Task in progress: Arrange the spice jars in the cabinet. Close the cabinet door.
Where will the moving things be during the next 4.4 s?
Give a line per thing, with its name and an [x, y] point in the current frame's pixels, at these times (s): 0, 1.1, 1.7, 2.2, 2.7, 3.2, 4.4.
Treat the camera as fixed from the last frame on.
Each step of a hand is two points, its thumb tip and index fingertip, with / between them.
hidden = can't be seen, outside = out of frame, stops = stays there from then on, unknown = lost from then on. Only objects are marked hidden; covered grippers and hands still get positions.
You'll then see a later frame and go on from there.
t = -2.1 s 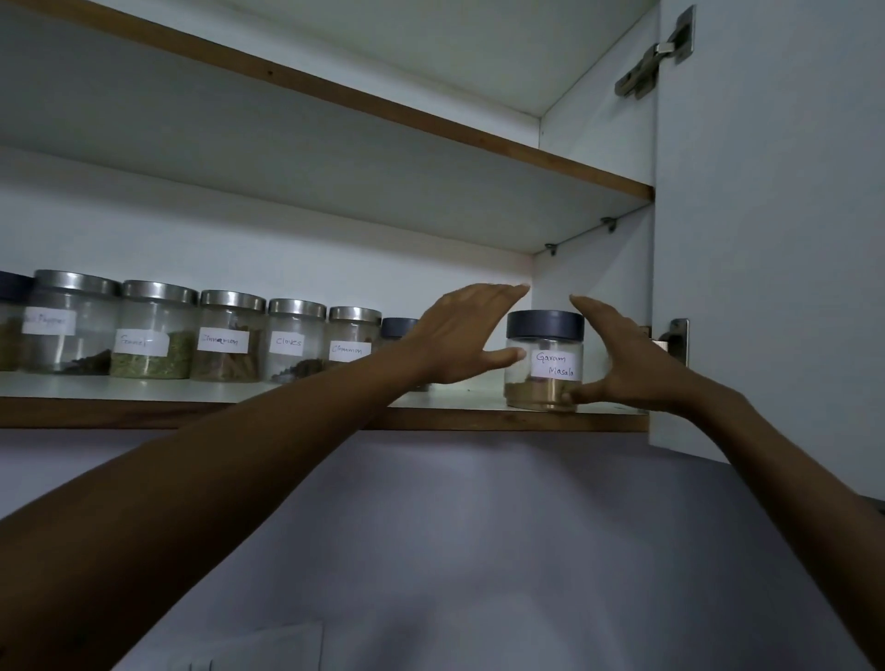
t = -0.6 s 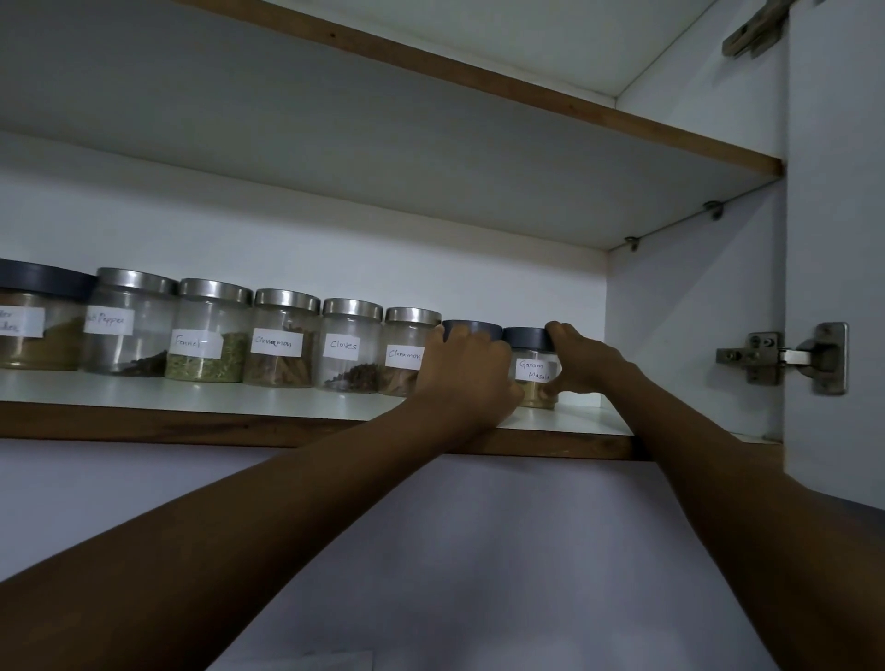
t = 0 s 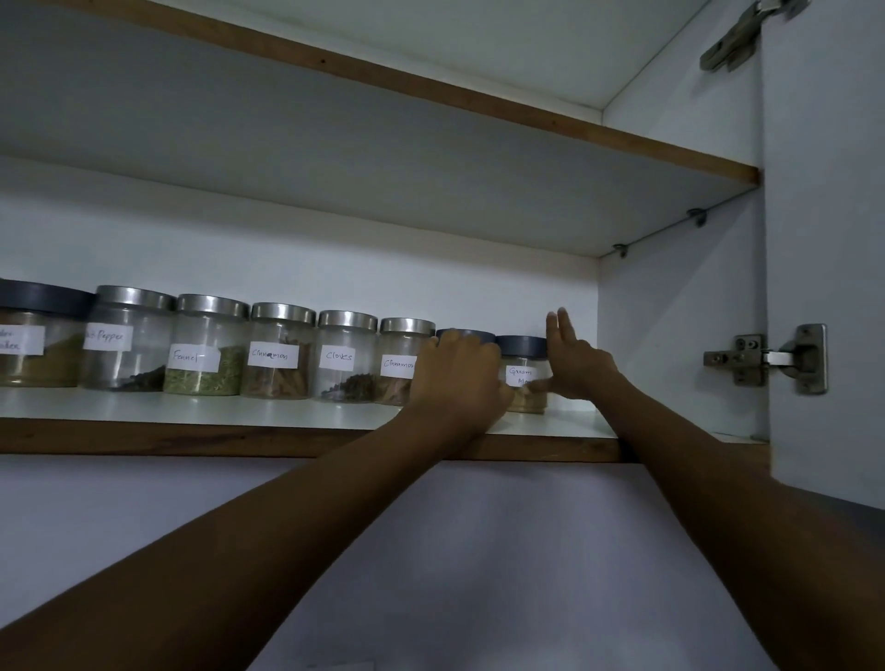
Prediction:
wood-grain cabinet door with white scuff mark: [827, 249] [827, 249] [827, 249] outside outside outside outside
left hand: [504, 369]/[493, 351] outside/[447, 636] unknown
right hand: [523, 387]/[551, 313] outside/[718, 633] unknown

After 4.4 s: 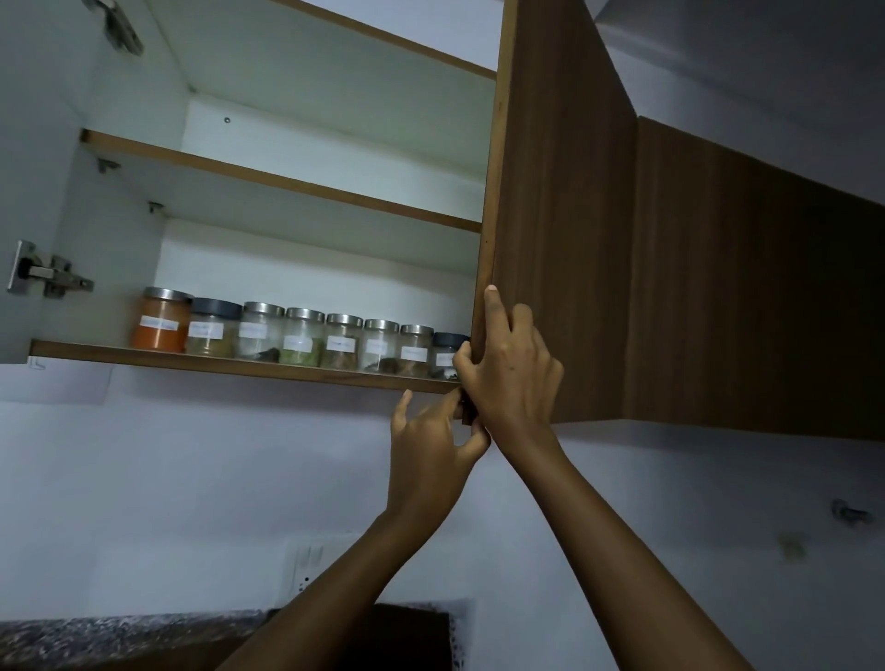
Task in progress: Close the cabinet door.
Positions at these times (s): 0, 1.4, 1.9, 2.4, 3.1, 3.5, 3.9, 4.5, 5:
wood-grain cabinet door with white scuff mark: [560, 228] [524, 262] [504, 254] stops
plain wood-grain cabinet door: [33, 173] [33, 173] [33, 173] [33, 173] [33, 173] outside outside [150, 112] [223, 159]
left hand: [484, 413]/[476, 401] [375, 394]/[372, 378] [334, 390]/[344, 366] [192, 382]/[212, 363] unknown
right hand: [468, 350]/[493, 296] [374, 347]/[405, 315] [386, 360]/[396, 346] [273, 359]/[269, 349] unknown

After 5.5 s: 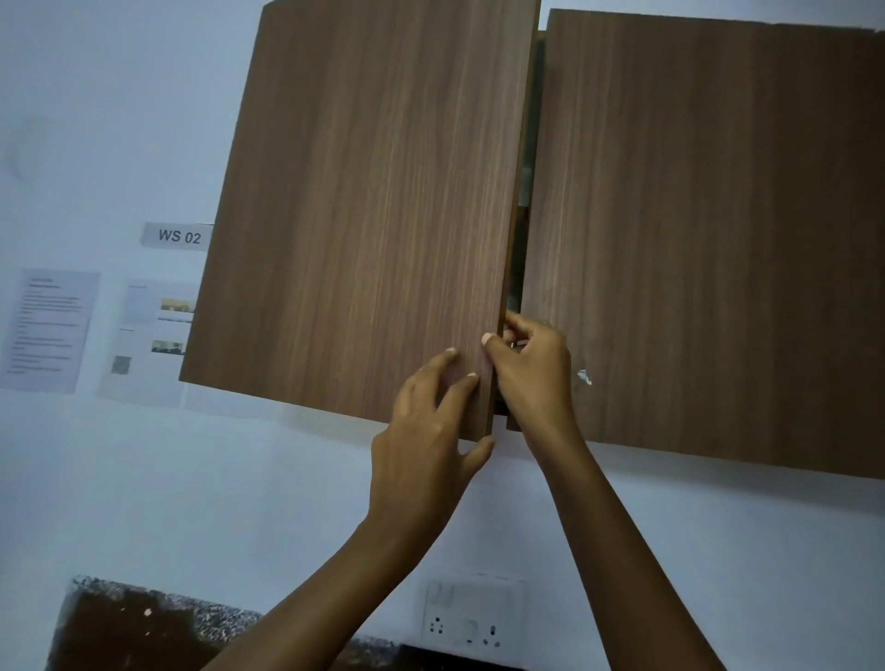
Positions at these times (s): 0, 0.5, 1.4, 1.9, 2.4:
plain wood-grain cabinet door: [366, 208] [361, 221] [354, 254] stops
left hand: [496, 446]/[471, 385] [497, 445]/[482, 387] [482, 441]/[483, 390] [481, 450]/[480, 395] [471, 450]/[476, 404]
right hand: [490, 330]/[491, 315] [506, 343]/[533, 316] [487, 365]/[516, 330] [489, 365]/[517, 338] [489, 405]/[513, 357]

